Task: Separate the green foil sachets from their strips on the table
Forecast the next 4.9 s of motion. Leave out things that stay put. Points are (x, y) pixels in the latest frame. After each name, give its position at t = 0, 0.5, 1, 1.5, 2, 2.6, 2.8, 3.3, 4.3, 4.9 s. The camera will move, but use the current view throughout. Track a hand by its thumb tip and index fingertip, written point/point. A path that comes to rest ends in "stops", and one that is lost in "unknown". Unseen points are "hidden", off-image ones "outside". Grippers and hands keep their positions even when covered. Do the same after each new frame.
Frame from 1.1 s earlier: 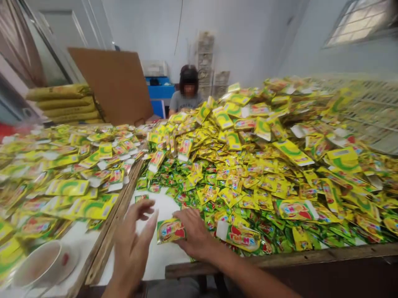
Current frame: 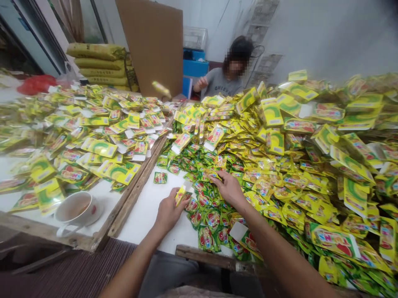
yellow watermelon-print carton: (182, 195) (190, 220) (201, 221) (189, 218) (175, 217) (180, 223) (179, 224) (179, 230) (179, 227) (180, 227)
green foil sachet: hidden hidden hidden hidden (193, 186) (199, 190) (197, 195) (191, 207) hidden hidden
yellow foil sachet: (212, 175) (204, 201) (213, 207) (199, 199) (183, 196) hidden hidden hidden hidden hidden
left hand: (188, 199)/(185, 193) (199, 214)/(199, 199) (208, 213)/(208, 201) (197, 206)/(192, 194) (181, 205)/(179, 193) (187, 211)/(186, 197) (187, 213)/(187, 198) (189, 220)/(191, 208) (187, 214)/(187, 202) (188, 209)/(190, 204)
right hand: (210, 177)/(209, 177) (202, 203)/(204, 204) (216, 205)/(217, 207) (218, 188)/(215, 180) (197, 184)/(195, 182) (197, 194)/(197, 194) (199, 196)/(193, 196) (194, 211)/(190, 202) (191, 204)/(193, 196) (186, 214)/(186, 193)

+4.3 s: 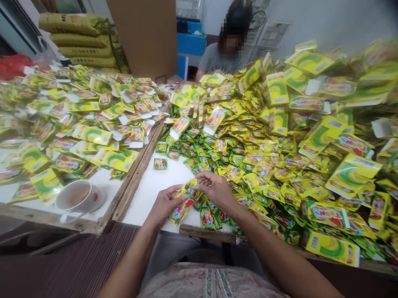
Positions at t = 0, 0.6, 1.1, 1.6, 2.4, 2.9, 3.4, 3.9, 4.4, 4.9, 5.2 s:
yellow watermelon-print carton: (247, 219) (247, 219) (247, 219) (247, 219) (247, 219) (261, 224) (228, 209) (205, 193) (199, 197) stops
yellow foil sachet: hidden hidden (224, 173) (221, 172) (210, 187) (305, 250) (263, 216) (244, 193) (218, 177) (208, 182) (209, 183)
left hand: (190, 196)/(190, 186) (191, 192)/(193, 187) (153, 143)/(137, 137) (202, 169)/(200, 165) (210, 191)/(199, 184) (254, 225)/(254, 208) (226, 207)/(221, 188) (211, 199)/(204, 191) (197, 195)/(197, 193) stops
right hand: (194, 187)/(196, 180) (190, 197)/(188, 177) (236, 178)/(226, 171) (227, 169)/(226, 161) (212, 183)/(211, 178) (293, 244)/(292, 241) (258, 214)/(257, 211) (235, 188)/(235, 186) (213, 179)/(219, 181) (206, 182)/(205, 181) (212, 185)/(211, 179)

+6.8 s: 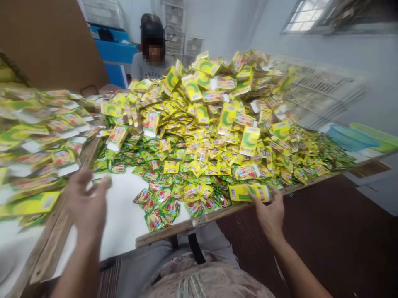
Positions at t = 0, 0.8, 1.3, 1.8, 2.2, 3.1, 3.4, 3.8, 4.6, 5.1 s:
yellow watermelon-print carton: (249, 193) (134, 200) (148, 209) (140, 213) (140, 213) (131, 215) (128, 212) (127, 209) hidden hidden
yellow watermelon-print carton: (151, 123) (151, 123) (151, 123) (151, 123) (151, 123) (151, 123) (151, 123) (151, 123) (146, 125) (123, 202)
left hand: (116, 181)/(102, 175) (135, 204)/(145, 196) (147, 210)/(149, 199) (143, 207)/(143, 196) (143, 206)/(143, 197) (136, 204)/(140, 193) (133, 201)/(135, 192) (128, 194)/(132, 186) (105, 182)/(105, 181) (119, 185)/(114, 179)
right hand: (251, 192)/(268, 184) (190, 189)/(183, 191) (157, 189)/(153, 193) (175, 196)/(171, 185) (175, 188)/(170, 184) (143, 193)/(139, 192) (138, 191)/(138, 189) (132, 195)/(131, 181) (148, 128)/(146, 123) (149, 159)/(144, 157)

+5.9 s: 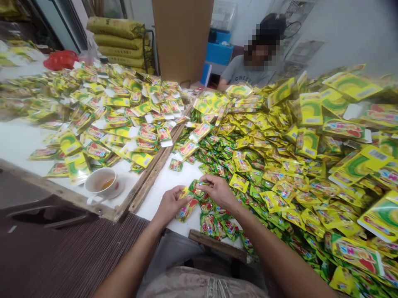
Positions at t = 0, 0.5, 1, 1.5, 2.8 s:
yellow watermelon-print carton: (187, 207) (178, 210) (167, 205) (178, 202) hidden
green foil sachet: (176, 165) (176, 165) (174, 165) (198, 187) hidden
green foil sachet: (198, 189) (188, 186) (174, 185) (184, 182) hidden
left hand: (193, 199)/(192, 189) (185, 197)/(185, 191) (172, 187)/(169, 184) (181, 187)/(178, 181) unknown
right hand: (196, 185)/(198, 185) (187, 184)/(192, 186) (178, 170)/(173, 164) (205, 186)/(203, 181) unknown

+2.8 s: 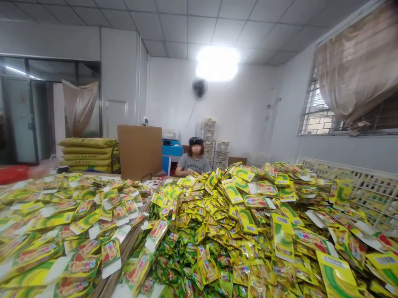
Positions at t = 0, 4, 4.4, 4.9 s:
yellow foil sachet: hidden outside (211, 276) (231, 261)

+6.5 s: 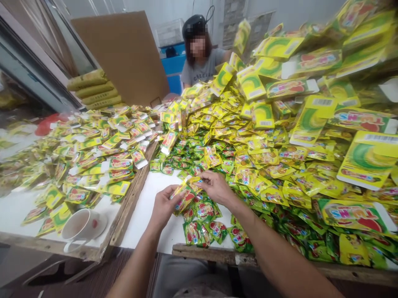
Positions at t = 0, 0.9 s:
yellow watermelon-print carton: (185, 197) (169, 211)
yellow foil sachet: (195, 184) (177, 193)
left hand: (185, 193)/(184, 189) (171, 203)/(168, 195)
right hand: (193, 182)/(196, 184) (204, 206)/(207, 203)

